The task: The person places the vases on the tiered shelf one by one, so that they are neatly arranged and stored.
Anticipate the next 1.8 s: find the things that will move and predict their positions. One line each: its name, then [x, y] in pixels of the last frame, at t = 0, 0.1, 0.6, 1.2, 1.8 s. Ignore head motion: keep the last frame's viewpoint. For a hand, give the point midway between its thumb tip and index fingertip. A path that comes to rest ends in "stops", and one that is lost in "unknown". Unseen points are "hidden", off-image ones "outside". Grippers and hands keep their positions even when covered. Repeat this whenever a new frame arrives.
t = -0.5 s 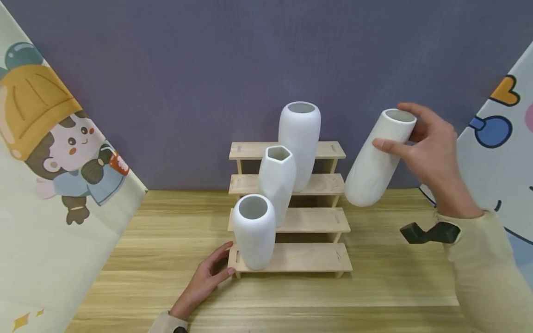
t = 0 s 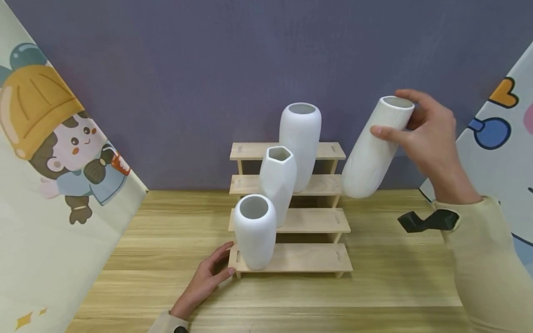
tall tapered white vase: [375, 149] [374, 145] [370, 134] [365, 124] [358, 114]
right hand: [389, 109] [388, 105] [383, 92] [379, 79] [372, 70]

